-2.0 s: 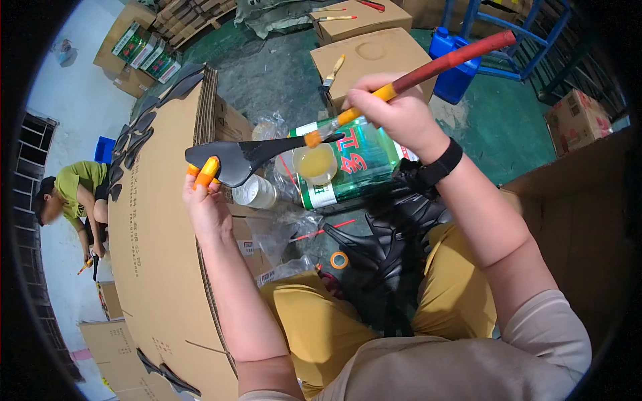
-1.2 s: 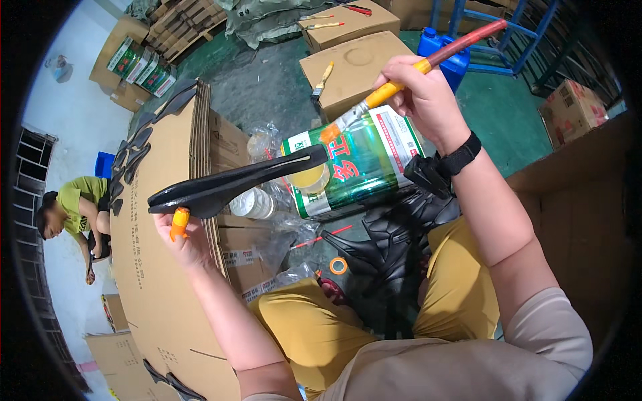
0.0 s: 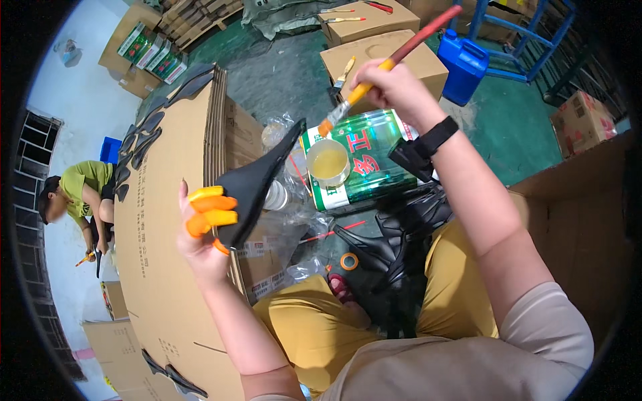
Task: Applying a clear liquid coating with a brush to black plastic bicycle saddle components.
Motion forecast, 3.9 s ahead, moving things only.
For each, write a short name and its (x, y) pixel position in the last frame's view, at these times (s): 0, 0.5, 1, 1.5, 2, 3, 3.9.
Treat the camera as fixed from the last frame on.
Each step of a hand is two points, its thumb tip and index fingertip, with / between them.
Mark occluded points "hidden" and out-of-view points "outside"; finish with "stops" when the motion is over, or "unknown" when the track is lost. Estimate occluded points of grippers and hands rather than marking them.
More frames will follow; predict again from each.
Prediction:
red and yellow handled brush: (391, 62) (407, 60) (419, 62) (424, 62) (410, 69) (459, 96) (480, 84)
black V-shaped saddle piece: (253, 185) (291, 196) (302, 194) (296, 197) (293, 198) (292, 110) (495, 99)
left hand: (234, 216)/(227, 216) (284, 241)/(289, 235) (296, 238)/(299, 233) (287, 241)/(282, 244) (289, 235)/(282, 239) (258, 153)/(240, 142) (387, 155)/(360, 96)
right hand: (359, 77)/(356, 89) (373, 76)/(369, 89) (385, 78)/(381, 93) (392, 74)/(388, 87) (376, 87)/(367, 105) (430, 74)/(425, 79) (448, 86)/(459, 78)

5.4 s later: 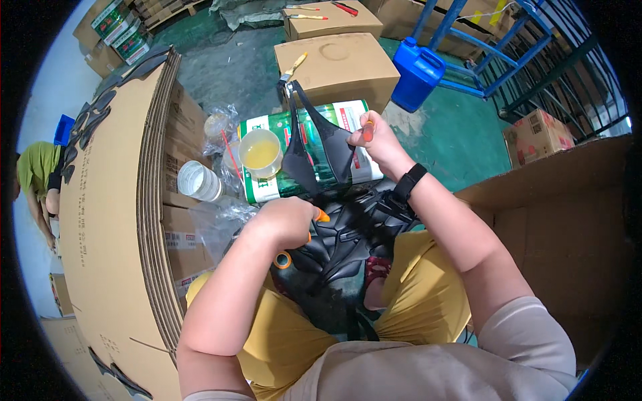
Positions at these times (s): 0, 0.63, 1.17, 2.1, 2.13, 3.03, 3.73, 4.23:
red and yellow handled brush: (368, 130) (357, 149) (375, 121) (347, 182) (345, 183) (296, 218) (502, 194) (358, 188)
black V-shaped saddle piece: (317, 145) (328, 148) (314, 163) stops
left hand: (300, 233)/(313, 220) (308, 220)/(331, 199) (309, 232)/(335, 203) (339, 275)/(360, 255) (340, 276)/(360, 254) (295, 231)/(291, 208) (309, 305)/(330, 227) (302, 292)/(313, 219)
right hand: (348, 138)/(361, 126) (353, 148)/(358, 135) (362, 111)/(380, 106) (302, 215)/(330, 158) (302, 214)/(329, 160) (258, 292)/(273, 245) (498, 201)/(453, 131) (315, 196)/(331, 161)

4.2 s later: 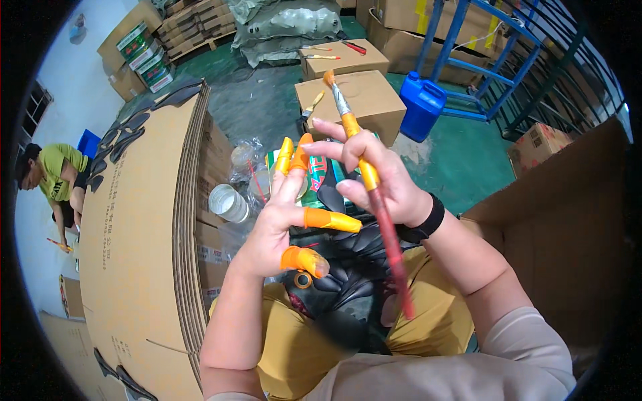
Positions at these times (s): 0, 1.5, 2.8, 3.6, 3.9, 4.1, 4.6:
red and yellow handled brush: (371, 185) (383, 108) (319, 142) (344, 145) (341, 168) (338, 171) (341, 153)
left hand: (330, 271)/(338, 215) (296, 244)/(277, 166) (215, 170)/(210, 153) (226, 164)/(223, 148) (226, 165)/(225, 145) (228, 163)/(227, 143) (227, 166)/(228, 151)
right hand: (341, 192)/(352, 168) (361, 89)/(345, 100) (297, 159)/(298, 158) (327, 146)/(322, 151) (318, 176)/(311, 175) (318, 176)/(310, 173) (334, 145)/(328, 154)

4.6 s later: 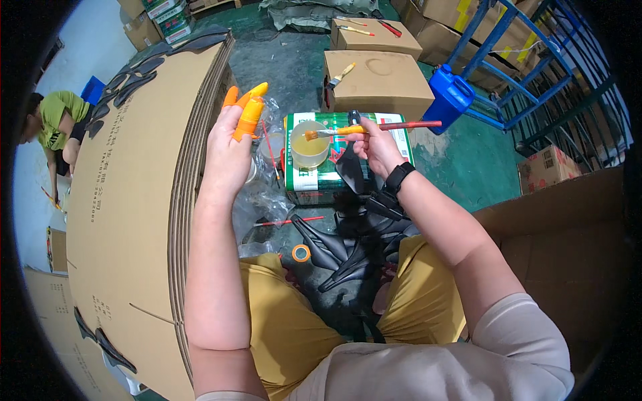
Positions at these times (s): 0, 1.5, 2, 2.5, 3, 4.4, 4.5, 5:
red and yellow handled brush: (369, 128) (387, 173) (399, 165) (410, 179) (410, 183) (406, 181) (408, 184) (423, 164)
left hand: (253, 118)/(255, 103) (257, 120)/(263, 99) (255, 123)/(260, 100) (258, 120)/(264, 95) (258, 119)/(261, 96) (269, 121)/(272, 103) stops
right hand: (363, 119)/(355, 126) (364, 173)/(365, 173) (377, 167)/(374, 166) (390, 180)/(386, 178) (388, 185)/(387, 186) (385, 188)/(384, 189) (390, 193)/(389, 194) (403, 159)/(402, 162)

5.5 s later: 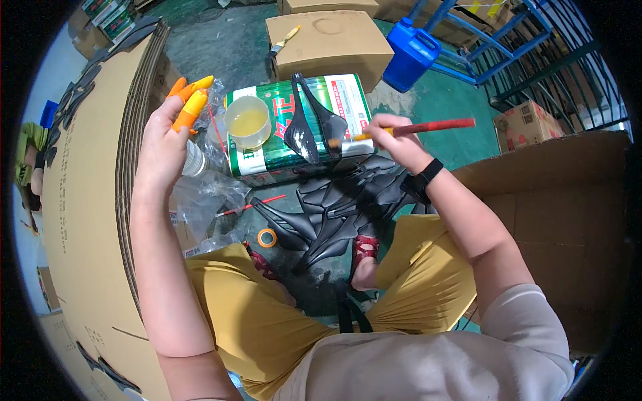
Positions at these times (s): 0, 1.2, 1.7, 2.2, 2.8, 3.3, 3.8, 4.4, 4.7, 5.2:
red and yellow handled brush: (397, 131) (383, 114) (388, 142) (397, 129) (397, 129) (393, 124) (407, 116) (409, 121) (406, 122) (400, 139)
left hand: (195, 105)/(198, 88) (210, 98)/(213, 85) (204, 103)/(207, 87) (208, 104)/(212, 88) (248, 117)/(250, 103) (300, 173)/(297, 157) (294, 175)/(290, 159) (287, 175)/(290, 157) stops
right hand: (370, 132)/(370, 137) (357, 111)/(355, 114) (366, 145)/(366, 148) (373, 125)/(370, 130) (372, 127)/(372, 130) (370, 121)/(368, 123) (380, 121)/(380, 127) (382, 124)/(384, 129) (380, 123)/(383, 129) (374, 142)/(375, 145)

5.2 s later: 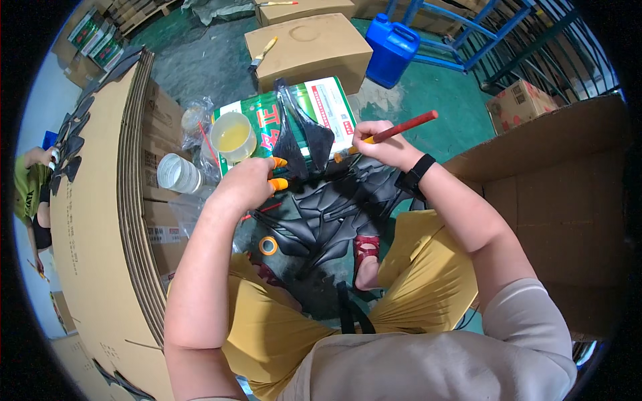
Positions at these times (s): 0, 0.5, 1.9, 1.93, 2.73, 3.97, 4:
red and yellow handled brush: (381, 136) (376, 125) (420, 49) (419, 48) (419, 55) (499, 79) (501, 84)
black V-shaped saddle piece: (299, 134) (299, 136) (292, 134) (289, 135) hidden (278, 78) (277, 77)
left hand: (274, 184)/(273, 168) (274, 186)/(277, 168) (245, 100)/(244, 93) (247, 92)/(244, 85) (266, 95)/(259, 91) (168, 73)/(171, 78) (165, 77)/(168, 82)
right hand: (355, 143)/(358, 145) (350, 138)/(350, 140) (388, 35)/(381, 43) (390, 31)/(382, 38) (395, 32)/(396, 41) (489, 38)/(480, 39) (491, 42)/(481, 43)

